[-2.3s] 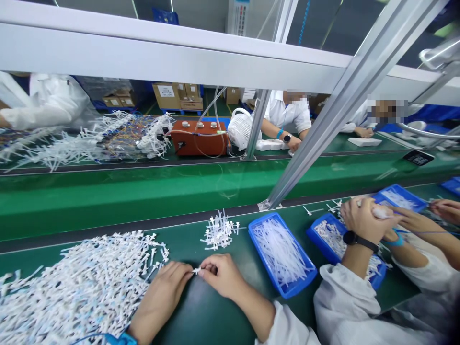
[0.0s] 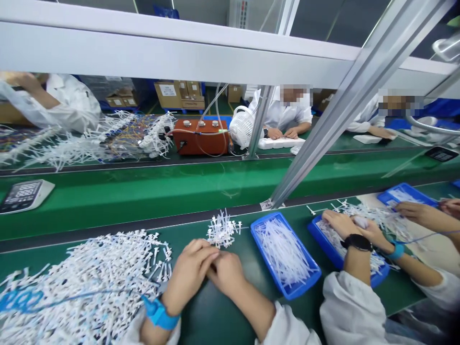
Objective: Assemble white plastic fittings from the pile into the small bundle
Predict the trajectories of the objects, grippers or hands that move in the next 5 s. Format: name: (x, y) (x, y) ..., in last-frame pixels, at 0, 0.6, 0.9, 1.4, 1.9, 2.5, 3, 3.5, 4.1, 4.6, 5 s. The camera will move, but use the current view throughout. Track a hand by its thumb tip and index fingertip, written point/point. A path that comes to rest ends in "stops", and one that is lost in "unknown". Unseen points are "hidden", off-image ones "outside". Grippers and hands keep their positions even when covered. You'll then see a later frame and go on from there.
left hand: (217, 254)/(221, 254) (198, 261)/(202, 262) (187, 256)/(188, 256) (196, 255)/(199, 256) (203, 262)/(206, 265) (201, 260)/(204, 262) stops

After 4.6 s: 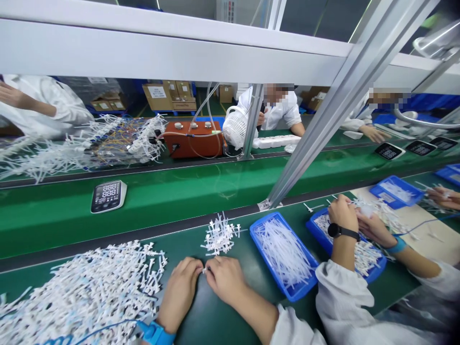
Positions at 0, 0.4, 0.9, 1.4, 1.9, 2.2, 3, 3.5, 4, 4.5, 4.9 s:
left hand: (201, 267)/(203, 270) (200, 268)/(204, 271) (200, 270)/(205, 272) (199, 268)/(203, 268) (200, 268)/(201, 263) (195, 272)/(191, 256) (198, 269)/(203, 265) (223, 243)/(225, 237) (160, 268)/(163, 262) (165, 260)/(164, 263) (166, 255)/(165, 259)
right hand: (208, 271)/(208, 270) (208, 271)/(208, 271) (208, 271)/(208, 271) (207, 271)/(207, 270) (208, 271)/(207, 270) (208, 268)/(206, 274) (206, 268)/(204, 275) (208, 273)/(208, 278) (205, 278)/(202, 279) stops

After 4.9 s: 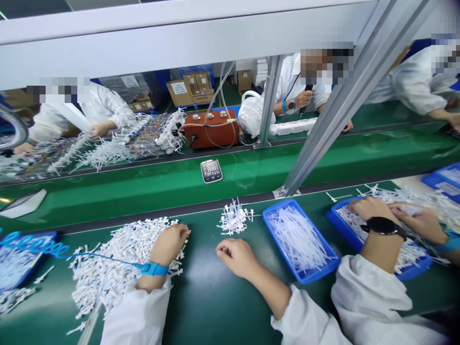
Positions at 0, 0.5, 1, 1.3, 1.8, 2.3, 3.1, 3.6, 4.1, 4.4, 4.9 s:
white plastic fitting: hidden (204, 239) (218, 250) (217, 250) (217, 250) (217, 251) (217, 252) (218, 250) (220, 248) stops
left hand: (188, 231)/(187, 235) (204, 233)/(204, 235) (216, 245)/(216, 240) (211, 248)/(214, 248) (212, 249)/(215, 251) (210, 248)/(212, 248) (217, 230)/(222, 231) (295, 243)/(295, 245) (254, 227)/(257, 224) (215, 248)/(218, 245) (215, 247)/(218, 246)
right hand: (220, 254)/(217, 254) (220, 250)/(218, 248) (218, 250)/(220, 253) (220, 253)/(218, 252) (221, 251)/(218, 251) (221, 253)/(219, 252) (229, 245)/(231, 243) unknown

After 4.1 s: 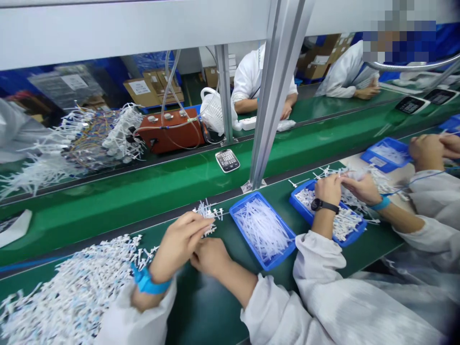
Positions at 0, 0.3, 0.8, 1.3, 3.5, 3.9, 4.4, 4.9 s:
left hand: (210, 228)/(217, 223) (181, 256)/(185, 251) stops

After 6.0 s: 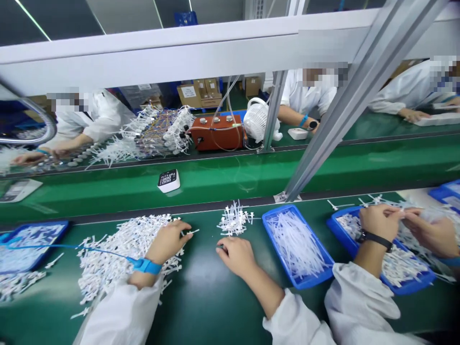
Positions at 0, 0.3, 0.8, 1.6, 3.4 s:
white plastic fitting: (191, 233) (194, 232) (220, 241) (216, 245) hidden
left hand: (191, 232)/(192, 228) (193, 229)/(194, 231) (216, 241)/(219, 243) (215, 248)/(212, 246) (232, 237)/(241, 231)
right hand: (220, 249)/(218, 246) (220, 249)/(218, 246) (222, 238)/(219, 246) (220, 249)/(218, 246) (222, 246)/(225, 246)

